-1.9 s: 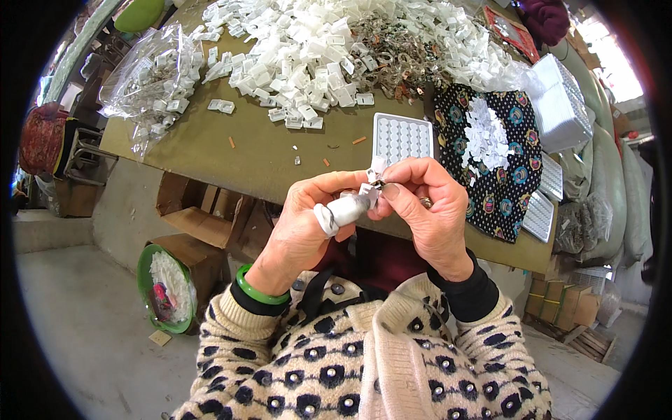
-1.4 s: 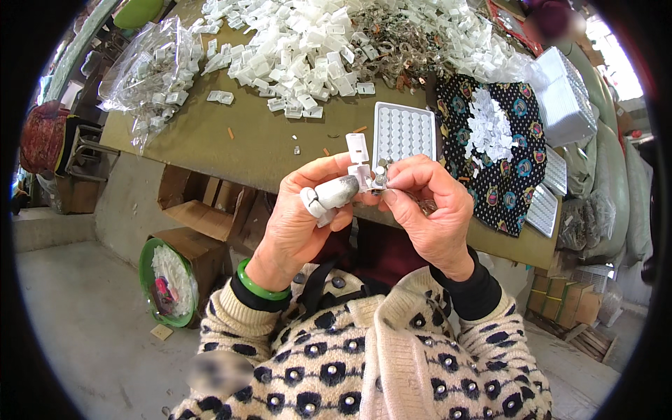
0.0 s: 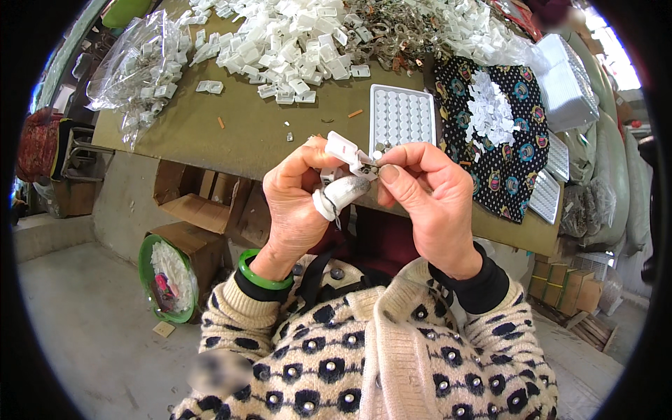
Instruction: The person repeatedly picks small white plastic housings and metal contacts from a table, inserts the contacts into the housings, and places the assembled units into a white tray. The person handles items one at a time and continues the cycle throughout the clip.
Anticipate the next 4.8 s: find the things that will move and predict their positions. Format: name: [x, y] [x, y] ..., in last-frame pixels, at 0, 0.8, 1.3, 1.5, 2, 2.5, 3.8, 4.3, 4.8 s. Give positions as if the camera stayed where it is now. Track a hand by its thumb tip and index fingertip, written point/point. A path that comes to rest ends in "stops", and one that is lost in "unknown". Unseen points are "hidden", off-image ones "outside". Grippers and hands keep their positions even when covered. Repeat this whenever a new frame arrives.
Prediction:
white hinged plastic housing: [351, 154] [357, 163] [357, 161] [355, 161] [356, 153] [350, 160] [349, 177] [329, 158] [328, 158]
coiled LED wire with metal contact: [372, 170] [387, 169] [378, 174] [375, 172] [377, 174] [379, 177] [365, 196] [360, 208] [349, 211]
left hand: [361, 187]/[341, 169] [367, 193]/[350, 174] [368, 193]/[350, 172] [367, 194]/[349, 172] [364, 184]/[352, 163] [355, 175]/[344, 169] [347, 176]/[334, 176] [326, 172]/[324, 164] [331, 175]/[321, 156]
right hand: [385, 165]/[381, 166] [396, 166]/[396, 167] [386, 173]/[391, 175] [380, 173]/[385, 175] [383, 175]/[385, 168] [383, 181]/[388, 177] [368, 182]/[368, 182] [360, 178]/[364, 181] [355, 193]/[359, 190]

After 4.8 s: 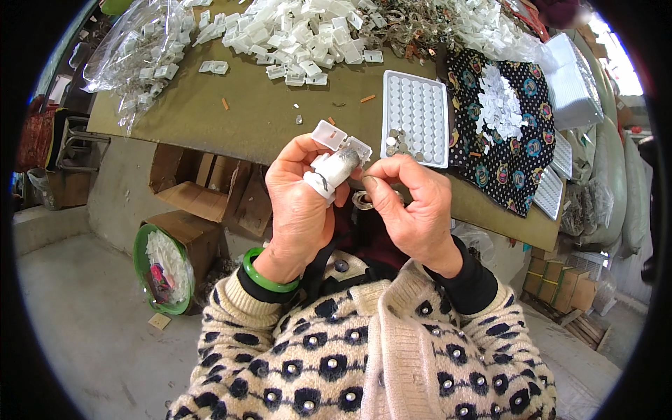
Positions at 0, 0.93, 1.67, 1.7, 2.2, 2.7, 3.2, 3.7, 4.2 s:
white hinged plastic housing: [342, 142] [340, 142] [344, 148] [347, 150] [365, 173] [367, 172] [364, 165] [369, 158] [382, 158]
coiled LED wire with metal contact: [363, 197] [366, 180] [355, 203] [356, 204] [364, 225] [371, 216] hidden hidden hidden
left hand: [345, 160]/[334, 139] [342, 155]/[341, 144] [341, 161]/[344, 145] [343, 163]/[344, 148] [352, 186]/[364, 169] [358, 182]/[368, 170] [354, 176]/[365, 162] [355, 174]/[364, 150] [374, 176]/[376, 151]
right hand: [369, 180]/[374, 176] [373, 158]/[378, 161] [378, 176]/[373, 166] [378, 176]/[373, 166] [412, 139]/[416, 133] [405, 137]/[404, 127] [408, 133]/[406, 124] [423, 135]/[424, 129] [422, 160]/[422, 152]

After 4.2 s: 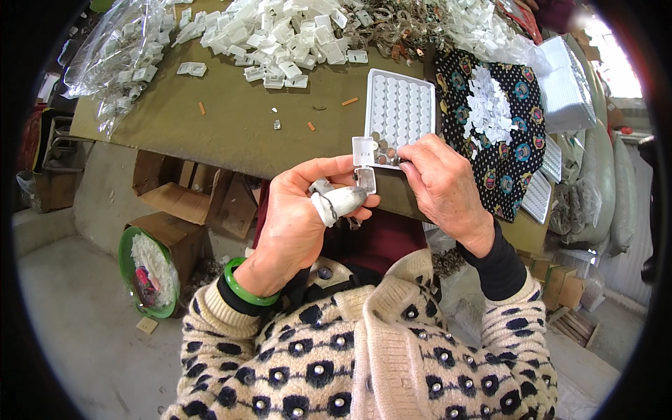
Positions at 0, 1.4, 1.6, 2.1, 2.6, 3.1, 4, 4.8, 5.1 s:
white hinged plastic housing: [364, 166] [378, 170] [377, 169] [352, 173] [368, 164] [379, 161] [379, 166] [389, 171] [386, 171]
coiled LED wire with metal contact: hidden hidden hidden [367, 225] [367, 229] [382, 223] [359, 236] [360, 242] [363, 237]
small silver button cell: [400, 161] [374, 180] [372, 180] hidden hidden hidden hidden hidden hidden
small silver button cell: hidden hidden hidden [383, 151] [397, 152] [399, 173] [387, 179] hidden hidden
left hand: [355, 186]/[357, 158] [367, 190]/[368, 168] [364, 189]/[366, 167] [340, 179]/[353, 171] [351, 172]/[370, 161] [360, 175]/[376, 154] [359, 184]/[367, 165] [367, 193]/[376, 169] [366, 189]/[369, 174]
right hand: [407, 166]/[407, 158] [387, 186]/[388, 176] [386, 189]/[384, 181] [392, 159]/[392, 148] [403, 158]/[403, 149] [405, 175]/[407, 167] [390, 180]/[401, 167] [390, 186]/[396, 164] [391, 174]/[386, 128]

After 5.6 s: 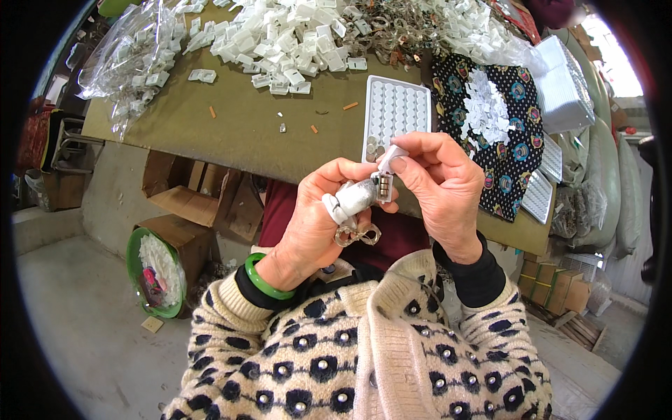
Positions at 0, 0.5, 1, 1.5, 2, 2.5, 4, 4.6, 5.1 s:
white hinged plastic housing: [387, 173] [383, 178] [385, 186] [380, 184] [383, 190] [388, 201] [245, 72] hidden hidden
coiled LED wire with metal contact: [357, 234] [358, 230] [351, 223] [344, 216] [343, 217] [341, 231] [243, 124] hidden hidden
small white plastic tab: hidden hidden hidden hidden [470, 146] [422, 194] hidden hidden hidden
left hand: [361, 183]/[372, 168] [363, 180]/[364, 165] [367, 180]/[367, 184] [356, 181]/[375, 165] [360, 185]/[377, 167] [364, 197]/[382, 180] [247, 68]/[241, 52] [195, 92]/[201, 70] [311, 138]/[310, 122]
right hand: [398, 162]/[397, 146] [374, 188]/[374, 167] [379, 205]/[384, 166] [478, 161]/[483, 153] [471, 158]/[474, 151] [429, 194]/[432, 189] [427, 193]/[457, 214] [422, 165]/[433, 162] [435, 60]/[436, 45]

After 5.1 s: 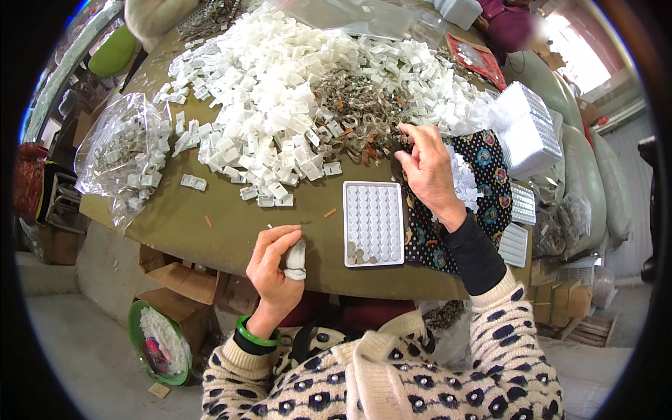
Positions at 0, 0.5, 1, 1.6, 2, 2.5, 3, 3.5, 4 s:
coiled LED wire with metal contact: [400, 141] [406, 122] [409, 128] [402, 130] [400, 135] [366, 223] [354, 258] [365, 268] [364, 272]
left hand: [299, 244]/[297, 233] [300, 245]/[299, 233] [296, 241]/[299, 231] [299, 241]/[300, 230] [298, 241]/[300, 230] [333, 251]/[331, 227] [345, 265]/[344, 253] [349, 277]/[344, 266] [338, 281]/[345, 274]
right hand: [403, 148]/[403, 134] [422, 105]/[419, 107] [422, 111]/[416, 113] [417, 110]/[414, 112] [421, 106]/[414, 107] [364, 229]/[363, 192] [364, 263]/[360, 253] [364, 274]/[363, 257] [365, 273]/[367, 267]

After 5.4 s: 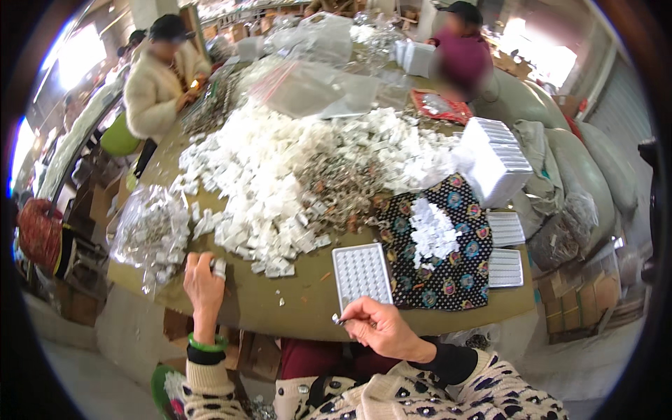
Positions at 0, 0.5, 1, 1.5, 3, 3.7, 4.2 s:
white hinged plastic housing: [217, 264] [218, 262] [221, 274] [285, 296] [339, 313] [336, 312] [329, 311]
coiled LED wire with metal contact: [339, 320] [331, 334] [329, 340] [331, 315] [352, 322] [359, 322] [357, 341]
left hand: [214, 266]/[212, 257] [220, 272]/[220, 265] [216, 284]/[211, 270] [290, 304]/[288, 293] [348, 330]/[340, 313] [333, 321]/[333, 312] [329, 319]/[325, 303]
right hand: [347, 324]/[343, 317] [339, 338]/[337, 331] [338, 343]/[336, 337] [342, 320]/[337, 316] [365, 325]/[360, 322] [357, 321]/[359, 320] [356, 325]/[352, 317]

